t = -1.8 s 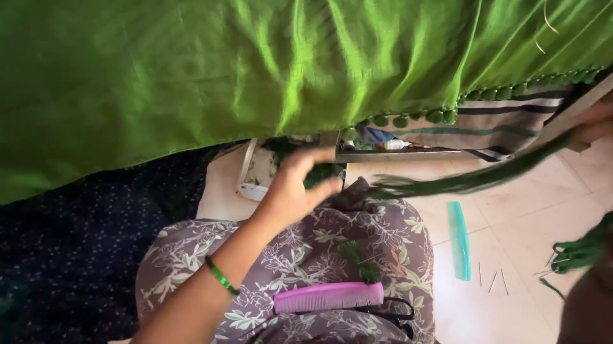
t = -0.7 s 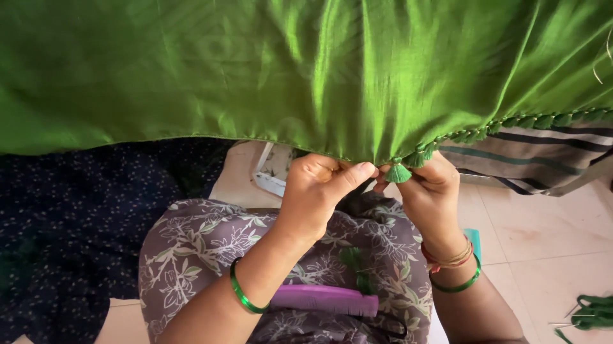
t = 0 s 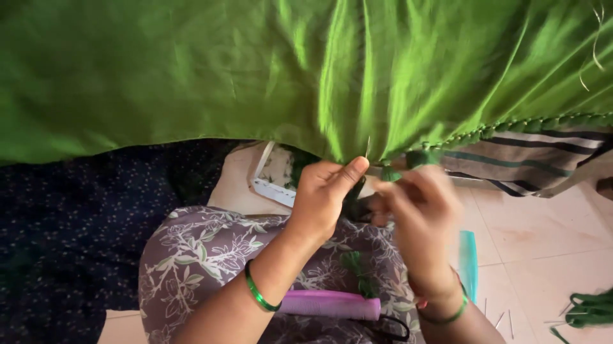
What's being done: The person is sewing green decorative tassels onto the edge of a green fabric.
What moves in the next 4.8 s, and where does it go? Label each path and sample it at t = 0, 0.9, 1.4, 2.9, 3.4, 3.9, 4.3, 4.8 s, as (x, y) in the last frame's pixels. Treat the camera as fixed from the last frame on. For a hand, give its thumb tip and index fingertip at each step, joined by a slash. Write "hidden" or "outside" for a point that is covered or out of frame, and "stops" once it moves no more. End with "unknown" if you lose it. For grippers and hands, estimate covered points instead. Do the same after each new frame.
green satin fabric: (321, 76) (323, 83) (331, 82) (324, 78) (320, 76) (324, 83) (327, 89) (317, 106)
long bundle of green thread: (354, 199) (374, 187) (378, 185) (428, 101) (432, 108) (367, 235) (367, 184) (336, 194)
left hand: (359, 167)/(376, 177) (366, 168)/(374, 190) (365, 173)/(365, 199) (364, 140)/(375, 147) (361, 147)/(369, 155) (361, 164)/(362, 160) (365, 176)/(376, 179) (297, 217)/(293, 202)
right hand: (379, 183)/(388, 176) (410, 149)/(414, 152) (414, 158)/(412, 172) unknown

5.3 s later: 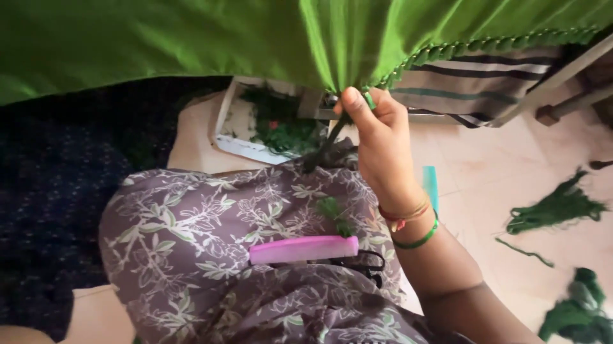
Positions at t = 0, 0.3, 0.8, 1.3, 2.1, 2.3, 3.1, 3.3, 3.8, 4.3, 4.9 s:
green satin fabric: (292, 40) (283, 43) (281, 47) (298, 65) (287, 69) (289, 83) (297, 32) (279, 8) outside outside (277, 6)
long bundle of green thread: (330, 139) (322, 143) (325, 144) (339, 152) (332, 157) (325, 161) (323, 139) (331, 128) (324, 116) (324, 141) (320, 148)
pink comb: (304, 249) (304, 249) (304, 249) (304, 249) (304, 249) (304, 249) (390, 169) (409, 141) (412, 119) (420, 114) (410, 123)
white tray with thread scraps: (271, 121) (271, 121) (271, 121) (271, 129) (254, 146) stops
left hand: (234, 198)/(234, 190) (197, 219)/(199, 213) (262, 160)/(262, 160) (259, 169)/(258, 173) (302, 118)/(306, 99) (346, 106)/(347, 117) (350, 99)/(337, 119) (344, 99)/(341, 108) (339, 98)/(339, 107) (340, 103)/(340, 113) (337, 105)/(335, 115)
right hand: (349, 93)/(341, 110) (350, 96)/(342, 110) (353, 100)/(345, 109) (375, 108)/(363, 115) (349, 115)/(339, 119) (343, 126)/(335, 122) (368, 197)/(348, 184) (390, 135)/(374, 118) (390, 134)/(374, 120) (385, 141)/(378, 127) (391, 140)/(373, 123)

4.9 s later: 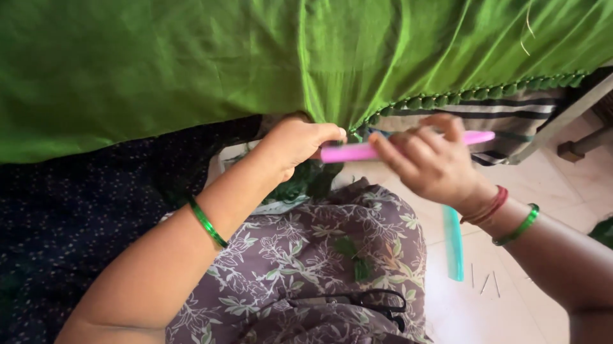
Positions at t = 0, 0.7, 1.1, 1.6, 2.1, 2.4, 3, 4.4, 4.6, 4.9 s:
green satin fabric: (287, 57) (291, 51) (282, 62) (298, 69) (302, 65) (298, 68) (290, 68) (281, 88) (279, 81) (281, 81)
long bundle of green thread: (329, 172) (341, 153) (334, 176) (340, 180) (353, 178) (332, 178) (336, 190) hidden (339, 186) (335, 186)
pink comb: (407, 146) (302, 254) stops
thin gold thread: (529, 22) (529, 22) (529, 22) (529, 22) (529, 22) (548, 29) (344, 174) hidden (335, 195) (333, 190)
left hand: (342, 133)/(341, 143) (338, 162)/(348, 165) (338, 150)/(343, 153) (337, 161)/(329, 151) (342, 159)/(348, 159) (339, 157)/(341, 157) (346, 157)/(350, 161) (341, 156)/(348, 162) (329, 144)/(337, 152) (321, 142)/(329, 142)
right hand: (390, 161)/(371, 147) (368, 134)/(348, 135) (346, 159)/(344, 163) (346, 154)/(337, 157) (390, 165)/(390, 161) (553, 29)/(551, 31) (369, 187)/(358, 180) (340, 220)/(321, 162) (360, 225)/(343, 191) (381, 226)/(381, 200)

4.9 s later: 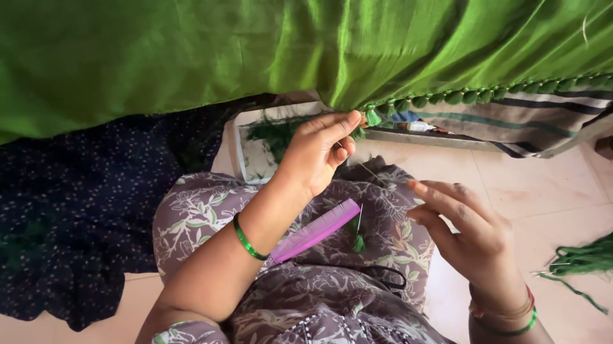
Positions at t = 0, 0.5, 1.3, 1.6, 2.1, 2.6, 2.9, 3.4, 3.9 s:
green satin fabric: (316, 48) (313, 46) (303, 46) (302, 50) (305, 48) (313, 48) (313, 51) (313, 48) (292, 22)
long bundle of green thread: (362, 166) (361, 166) (354, 167) (357, 167) (362, 167) (368, 167) (363, 167) (354, 167) (343, 168)
thin gold thread: (369, 171) (376, 172) (353, 154) (353, 159) (353, 166) (353, 172) (364, 161) (387, 137) (346, 118)
left hand: (353, 118)/(360, 119) (357, 118)/(363, 123) (357, 120)/(362, 129) (366, 135)/(372, 140) (364, 134)/(371, 139) (360, 124)/(367, 135) (364, 125)/(369, 135) (368, 135)/(367, 143) (353, 131)/(355, 132)
right hand: (411, 212)/(416, 185) (420, 207)/(423, 186) (565, 165)/(542, 166) (365, 182)/(355, 150) (352, 198)/(343, 140) (376, 228)/(383, 177) (360, 204)/(371, 160) (408, 133)/(405, 130) (346, 104)/(337, 102)

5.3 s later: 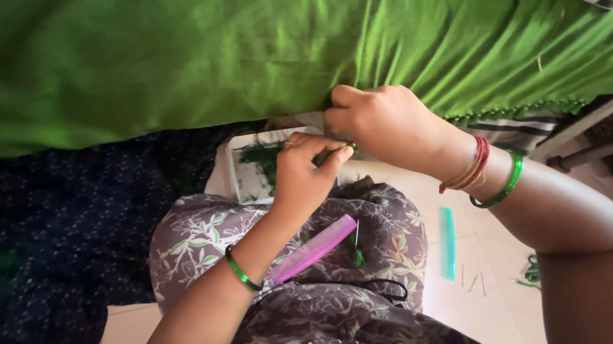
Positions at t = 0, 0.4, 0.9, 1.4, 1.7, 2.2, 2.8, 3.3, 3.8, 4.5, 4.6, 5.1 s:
green satin fabric: (297, 57) (291, 55) (314, 61) (325, 55) (365, 54) (356, 57) (356, 63) (347, 56) (348, 59) (352, 57) (352, 58) (365, 67)
long bundle of green thread: (340, 182) (329, 179) (349, 183) (342, 176) (373, 164) (364, 175) (368, 170) (368, 170) (379, 174) (424, 158) stops
thin gold thread: hidden (359, 140) (376, 160) (376, 157) (376, 155) (375, 152) (372, 150) (364, 148) (375, 166) (376, 162) stops
left hand: (351, 154)/(346, 148) (342, 155)/(343, 152) (345, 155)/(348, 151) (352, 154)/(350, 149) (372, 153)/(369, 145) (367, 160)/(368, 153) (356, 142)/(354, 147) (360, 151)/(358, 150) (368, 163)/(367, 158) (357, 157)/(353, 158) (357, 155)/(353, 155) (367, 172)/(369, 168)
right hand: (351, 138)/(343, 130) (361, 141)/(358, 127) (383, 171)/(374, 160) (385, 152)/(370, 139) (373, 132)/(366, 121) (389, 156)/(390, 149) (377, 151)/(376, 157) (371, 154)/(373, 155) (388, 167)/(384, 161) (374, 160)/(370, 144) (375, 156)/(372, 144) (389, 143)/(391, 141)

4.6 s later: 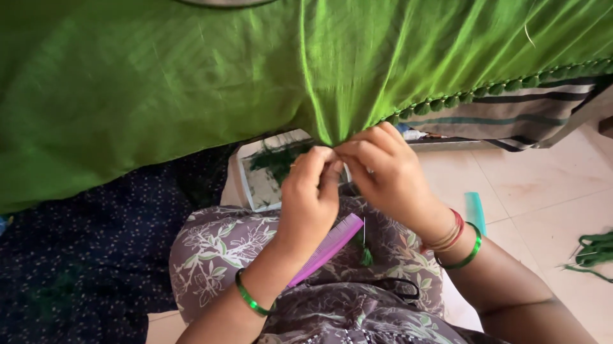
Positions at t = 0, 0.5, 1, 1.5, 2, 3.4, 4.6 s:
green satin fabric: (292, 69) (304, 77) (296, 73) stops
thin gold thread: (351, 166) (351, 163) (363, 165) (342, 158) (338, 151) (361, 169) (352, 165)
left hand: (332, 161)/(329, 162) (344, 178)/(344, 174) (351, 176)/(342, 166) (328, 167)/(331, 155) (319, 142)/(314, 146) (344, 165)/(342, 164) (334, 157)/(328, 163)
right hand: (349, 161)/(342, 150) (360, 146)/(359, 145) (357, 166)/(356, 164) (361, 156)/(361, 150) (372, 162)/(352, 156) (364, 172)/(357, 159) (371, 161)/(377, 161)

